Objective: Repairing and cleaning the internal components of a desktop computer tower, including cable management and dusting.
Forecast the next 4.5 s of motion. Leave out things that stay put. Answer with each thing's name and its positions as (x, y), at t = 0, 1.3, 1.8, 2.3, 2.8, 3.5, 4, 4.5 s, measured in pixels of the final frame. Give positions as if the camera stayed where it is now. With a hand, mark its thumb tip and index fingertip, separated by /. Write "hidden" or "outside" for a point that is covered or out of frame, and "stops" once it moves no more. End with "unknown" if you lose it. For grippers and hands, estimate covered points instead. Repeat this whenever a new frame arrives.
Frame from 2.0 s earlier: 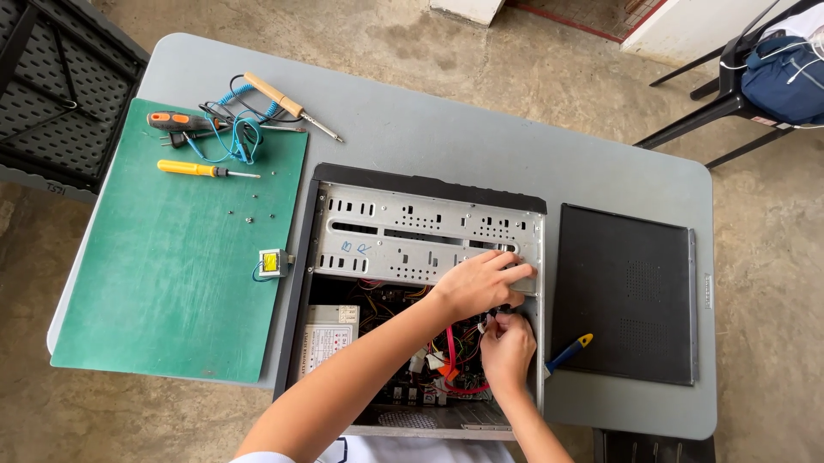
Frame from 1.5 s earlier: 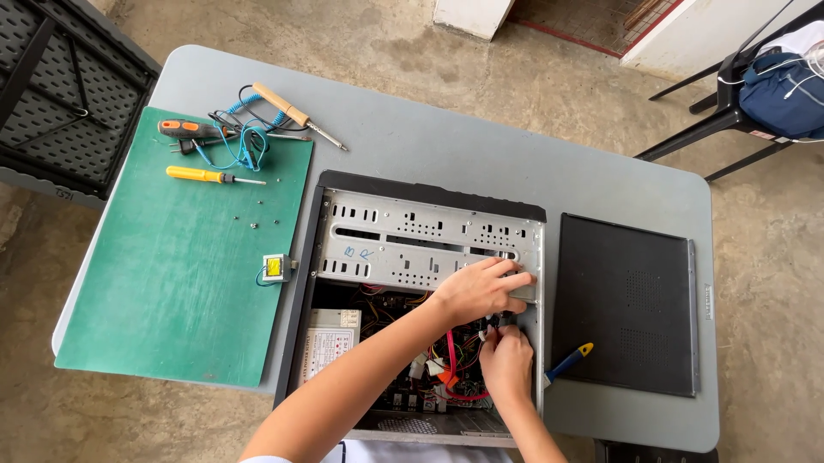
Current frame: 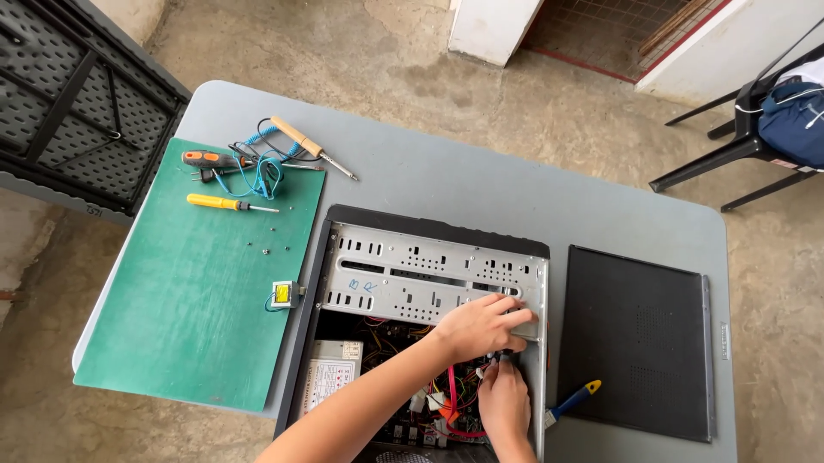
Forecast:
left hand: (504, 338)/(524, 349) (509, 343)/(522, 353) (510, 349)/(520, 357) (514, 350)/(522, 359) (512, 356)/(521, 362) stops

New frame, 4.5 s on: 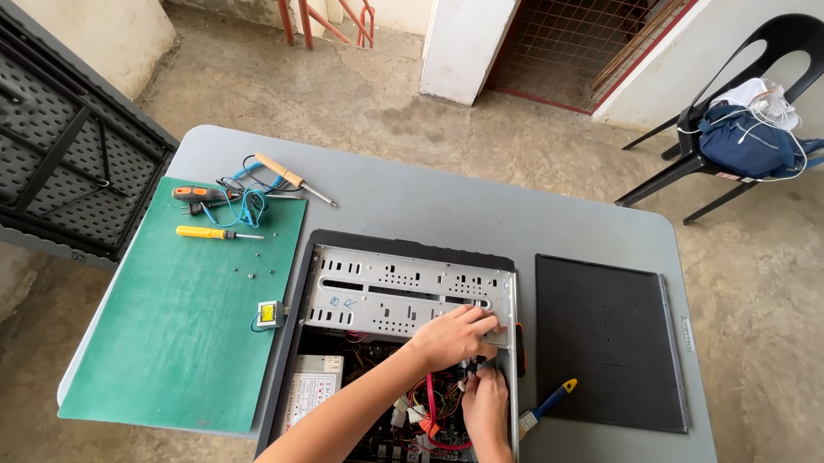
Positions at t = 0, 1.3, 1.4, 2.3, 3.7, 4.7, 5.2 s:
left hand: (480, 351)/(489, 356) (479, 346)/(490, 354) (479, 345)/(490, 353) (478, 344)/(491, 352) (297, 370)/(277, 338) stops
right hand: (474, 376)/(474, 378) (467, 364)/(475, 370) (472, 364)/(478, 365) (474, 373)/(475, 376) (496, 400)/(534, 380) (515, 396)/(514, 402) (529, 393)/(558, 409)

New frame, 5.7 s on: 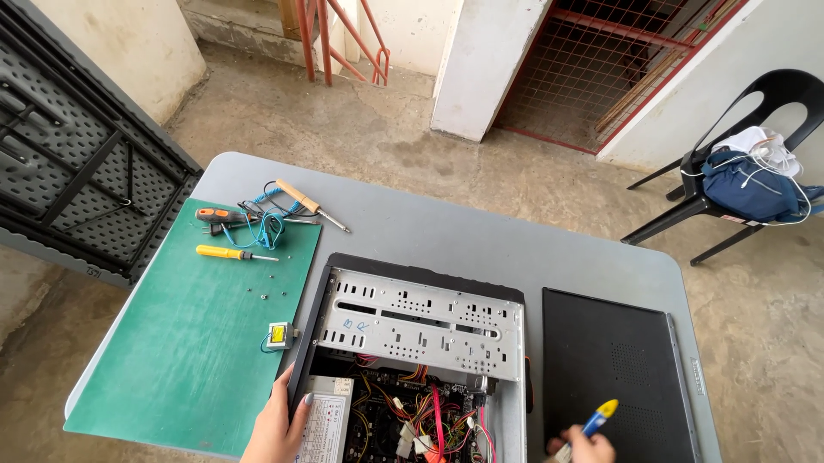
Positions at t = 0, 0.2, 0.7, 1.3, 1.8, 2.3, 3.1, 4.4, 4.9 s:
paintbrush with blue and yellow handle: (587, 428) (609, 380) (537, 347) (532, 353) (539, 362) (553, 366) (577, 344) (544, 313) (539, 304)
left hand: (306, 398)/(293, 366) (308, 396)/(295, 365) (306, 397)/(293, 364) (306, 395)/(294, 364) (301, 392)/(296, 367) (362, 431)/(280, 372) (352, 431)/(287, 373) stops
right hand: (577, 420)/(572, 420) (602, 369)/(601, 373) (530, 344)/(533, 337) (523, 351)/(528, 342) (530, 358)/(538, 347) (542, 361)/(550, 350) (561, 328)/(568, 326) (535, 306)/(537, 306) (532, 293)/(537, 299)

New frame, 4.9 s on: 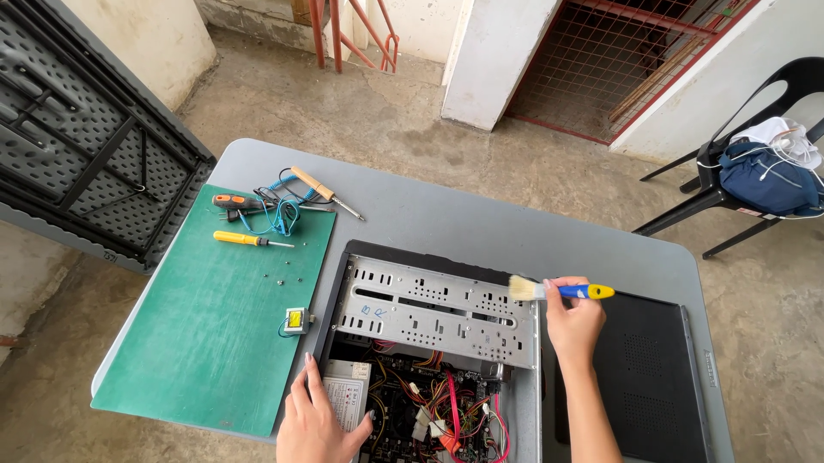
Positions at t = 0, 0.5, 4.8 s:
paintbrush with blue and yellow handle: (561, 292) (490, 264) (590, 457)
right hand: (551, 282)/(555, 288) (480, 257)/(484, 262) (570, 441)/(551, 443)

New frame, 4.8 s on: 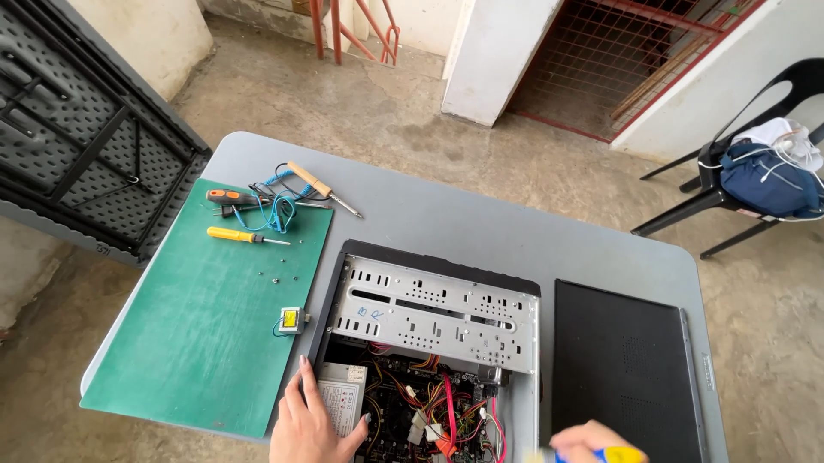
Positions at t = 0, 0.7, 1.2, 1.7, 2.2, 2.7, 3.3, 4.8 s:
paintbrush with blue and yellow handle: (586, 457) (590, 328) (578, 316) (558, 306) (554, 317) (389, 280) (418, 276) (475, 290)
left hand: (366, 415)/(302, 359) (366, 410)/(301, 356) (365, 411)/(300, 357) (366, 410)/(300, 356) (326, 396)/(286, 349) (309, 382)/(306, 358) stops
right hand: (566, 441)/(547, 443) (585, 318)/(568, 314) (576, 301)/(562, 293) (557, 296)/(540, 291) (554, 313)/(557, 300) (379, 280)/(380, 280) (417, 273)/(412, 266) (477, 289)/(475, 293)

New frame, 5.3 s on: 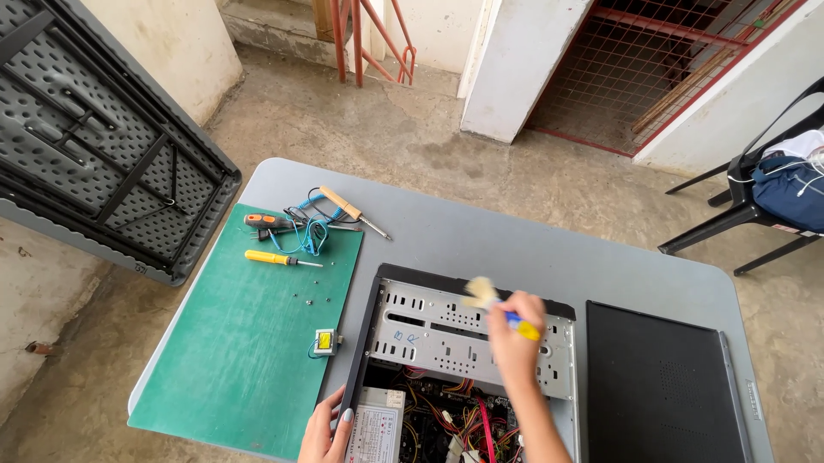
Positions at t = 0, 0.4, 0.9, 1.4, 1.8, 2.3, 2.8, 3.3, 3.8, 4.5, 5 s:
paintbrush with blue and yellow handle: (505, 313) (516, 312) (537, 318) (537, 325) (585, 331) (459, 313) (577, 339) (466, 339) (603, 376) (537, 378) (496, 382)
right hand: (497, 309)/(499, 319) (497, 302)/(507, 315) (522, 310)/(533, 324) (519, 318)/(527, 328) (577, 322)/(574, 324) (446, 310)/(452, 314) (569, 333)/(567, 335) (447, 345)/(452, 342) (593, 365)/(591, 365) (519, 370)/(511, 363) (470, 377)/(467, 367)

